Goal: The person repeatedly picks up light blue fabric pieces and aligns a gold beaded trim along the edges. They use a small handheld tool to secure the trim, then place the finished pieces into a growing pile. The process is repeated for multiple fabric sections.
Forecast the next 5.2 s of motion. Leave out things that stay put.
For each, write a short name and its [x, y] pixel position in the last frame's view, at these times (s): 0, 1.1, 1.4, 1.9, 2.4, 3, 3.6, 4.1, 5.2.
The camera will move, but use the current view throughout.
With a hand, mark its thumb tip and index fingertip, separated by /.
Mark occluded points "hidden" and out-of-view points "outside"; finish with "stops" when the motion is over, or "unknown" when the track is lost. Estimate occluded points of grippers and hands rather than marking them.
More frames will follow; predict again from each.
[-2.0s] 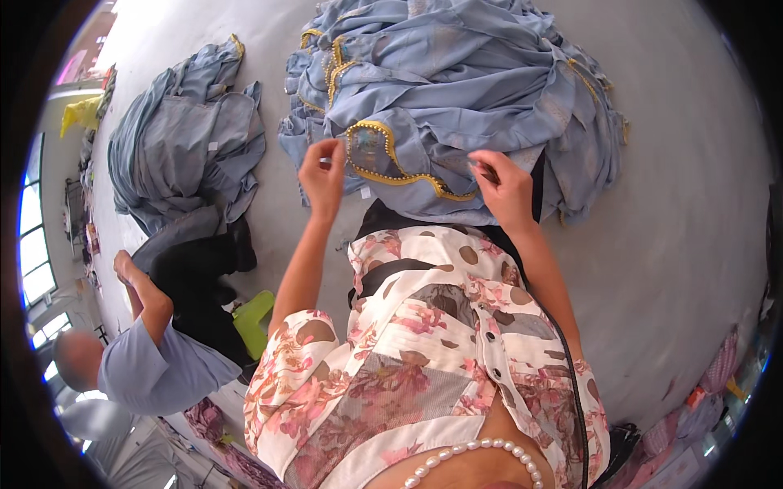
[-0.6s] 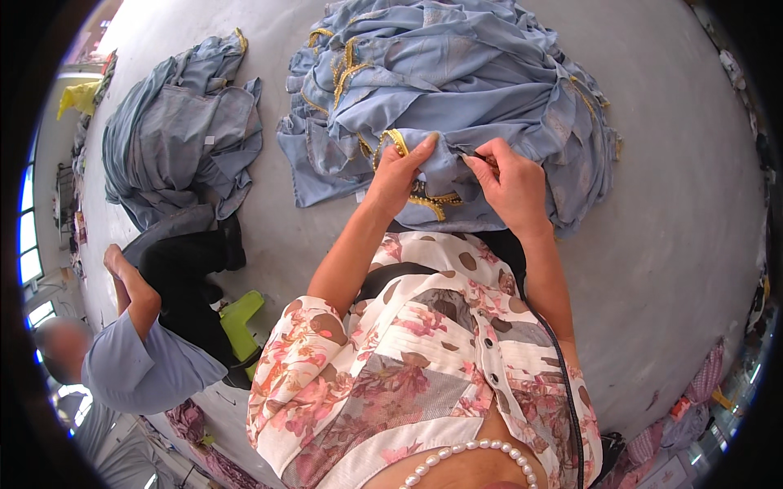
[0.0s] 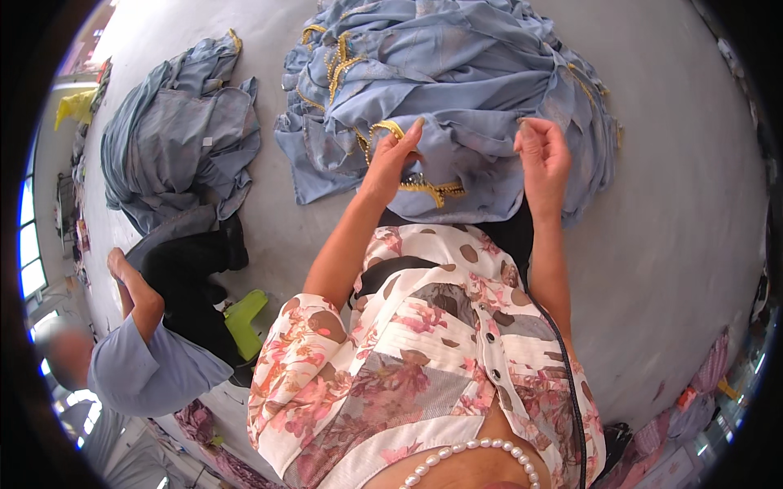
small black thread snips: [524, 132] [495, 171] [494, 175] [495, 183] [565, 168] hidden hidden [555, 191] [559, 210]
light blue garment with gold trim: [440, 153] [436, 154] [435, 154] [431, 152] [438, 153] [456, 145] [452, 153] [473, 160] [479, 146]
left hand: [422, 135]/[427, 135] [407, 114]/[410, 113] [428, 209]/[428, 160] [417, 156]/[429, 151] [371, 159]/[389, 150] [349, 167]/[357, 157] [504, 112]/[497, 96] [506, 138]/[514, 128] [500, 204]/[517, 201]
right hand: [522, 128]/[520, 128] [477, 169]/[487, 161] [483, 172]/[489, 168] [481, 179]/[487, 172] [553, 161]/[550, 166] [507, 151]/[505, 137] [468, 210]/[467, 196] [539, 185]/[545, 178] [556, 201]/[553, 202]

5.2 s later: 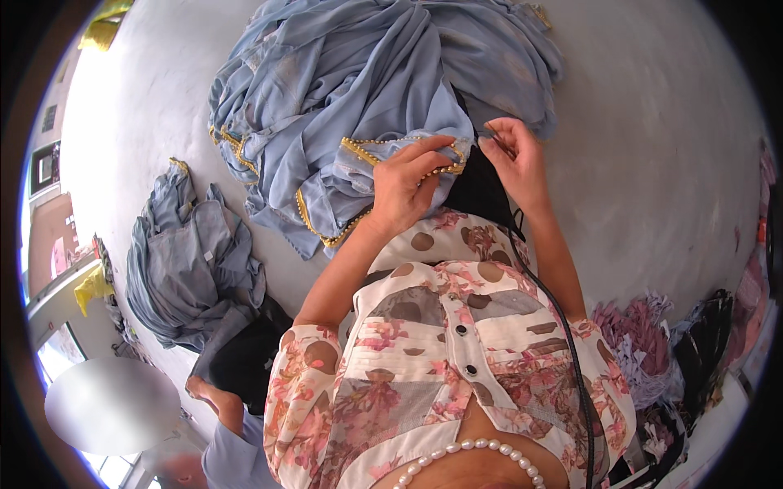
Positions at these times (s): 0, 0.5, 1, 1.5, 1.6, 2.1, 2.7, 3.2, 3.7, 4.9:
small black thread snips: [498, 141] [482, 166] [493, 140] [567, 195] [550, 180] [576, 154] [381, 15] [399, 146] [425, 96] [506, 137]
light blue garment with gold trim: [373, 141] [367, 135] [364, 137] [380, 162] [382, 165] [404, 152] [307, 120] [330, 145] [304, 106] [360, 133]
left hand: [433, 176]/[444, 164] [430, 174]/[444, 162] [429, 175]/[443, 163] [440, 238]/[447, 225] [451, 241]/[456, 226] [337, 199]/[327, 187] [193, 144]/[201, 132] [353, 201]/[340, 195] [224, 164]/[228, 134] [419, 144]/[414, 127]
right hand: [486, 135]/[489, 136] [473, 168]/[477, 163] [489, 150]/[486, 138] [581, 174]/[566, 164] [554, 166]/[536, 165] [555, 157]/[550, 144] outside [380, 151]/[388, 144] [379, 119]/[378, 100] [494, 135]/[492, 138]

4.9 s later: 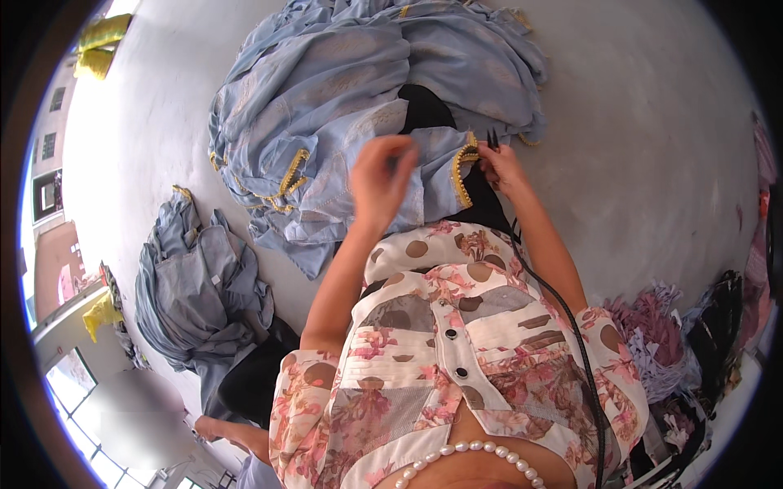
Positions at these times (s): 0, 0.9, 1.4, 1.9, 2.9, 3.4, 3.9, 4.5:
small black thread snips: [493, 143] [456, 146] [467, 157] [463, 161] hidden hidden hidden hidden
light blue garment with gold trim: [355, 153] [335, 155] [331, 154] [332, 158] [331, 161] [293, 146] [293, 113] [293, 113]
light blue garment with gold trim: hidden hidden hidden hidden hidden [470, 77] [470, 77] [428, 63]
left hand: [405, 160]/[399, 143] [418, 149]/[427, 134] [428, 163]/[431, 151] [427, 164]/[434, 140] [421, 172]/[432, 143] [192, 190]/[199, 170] [214, 225]/[198, 219] [262, 156]/[283, 132]
right hand: [481, 143]/[480, 146] [456, 151]/[463, 140] [453, 154]/[460, 149] [450, 165]/[456, 159] [453, 163]/[460, 157] [498, 121]/[497, 119] [510, 120]/[506, 125] [428, 166]/[426, 161]

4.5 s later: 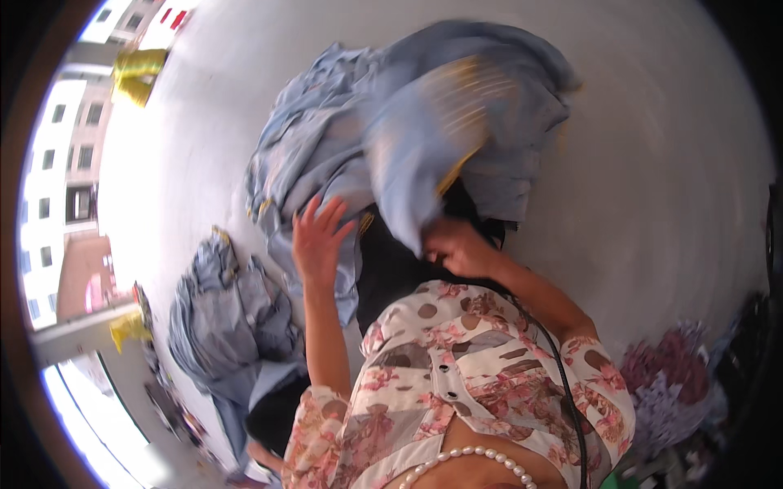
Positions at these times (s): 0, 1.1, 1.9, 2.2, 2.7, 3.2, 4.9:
small black thread snips: hidden [432, 221] [402, 216] [399, 205] [393, 179] [386, 193] [396, 194]
light blue garment with gold trim: [440, 134] [383, 217] [367, 207] [363, 233] [365, 231] [372, 226] [380, 228]
left hand: [293, 224]/[312, 203] [317, 232]/[296, 216] [328, 210]/[329, 203] [338, 214]/[344, 207] [353, 219]/[361, 210] [356, 216]/[362, 211] [374, 215]/[377, 210]
right hand: [438, 239]/[436, 234] [422, 224]/[417, 210] [391, 219]/[386, 207] [367, 208]/[363, 179] [373, 190]/[375, 174] [382, 201]/[392, 184] [388, 207]/[401, 188]

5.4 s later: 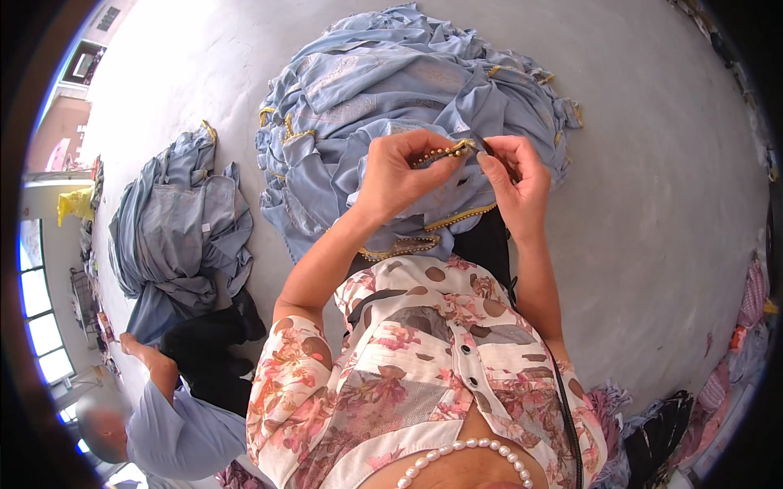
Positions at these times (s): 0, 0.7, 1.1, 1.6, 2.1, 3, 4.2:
small black thread snips: [492, 154] [498, 144] [479, 156] [481, 157] [532, 143] [540, 200] [522, 221]
light blue garment with gold trim: [422, 177] [432, 186] [433, 185] [432, 185] [428, 182] [425, 159] [437, 146]
left hand: [452, 161]/[452, 152] [441, 163]/[450, 151] [443, 164]/[452, 153] [440, 161]/[446, 149] [423, 152]/[422, 137] [509, 205]/[523, 189] [489, 214]/[499, 217]
right hand: [481, 155]/[487, 145] [488, 149]/[494, 146] [471, 159]/[483, 156] [472, 161]/[480, 159] [537, 138]/[530, 140] [525, 195]/[523, 203] [511, 216]/[515, 214]

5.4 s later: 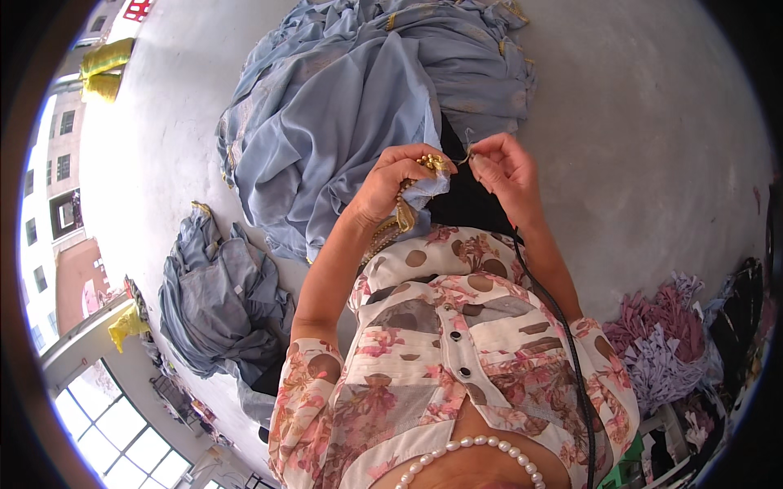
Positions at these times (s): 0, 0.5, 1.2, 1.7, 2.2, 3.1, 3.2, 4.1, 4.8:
small black thread snips: hidden [465, 164] [474, 153] [471, 153] [467, 152] [520, 151] [512, 160] hidden [508, 120]
light blue garment with gold trim: [343, 141] [344, 137] [344, 142] [340, 144] [339, 145] [349, 122] [320, 119] [338, 109] [299, 102]
pile of light blue garments: [391, 61] [391, 61] [391, 61] [391, 61] [391, 61] [391, 61] [391, 61] [368, 54] [379, 58]
left hand: [424, 176]/[448, 168] [433, 176]/[449, 167] [427, 150]/[440, 155] [423, 140]/[443, 151] [436, 146]/[451, 161] [401, 172]/[405, 136] [343, 148]/[344, 128] [301, 154]/[286, 142] [270, 156]/[261, 152]
right hand: [475, 159]/[475, 154] [458, 168]/[465, 165] [464, 166]/[483, 146] [463, 165]/[482, 151] [462, 158]/[475, 145] [522, 132]/[509, 138] [515, 141]/[499, 147] [540, 80]/[540, 82] [486, 117]/[489, 126]

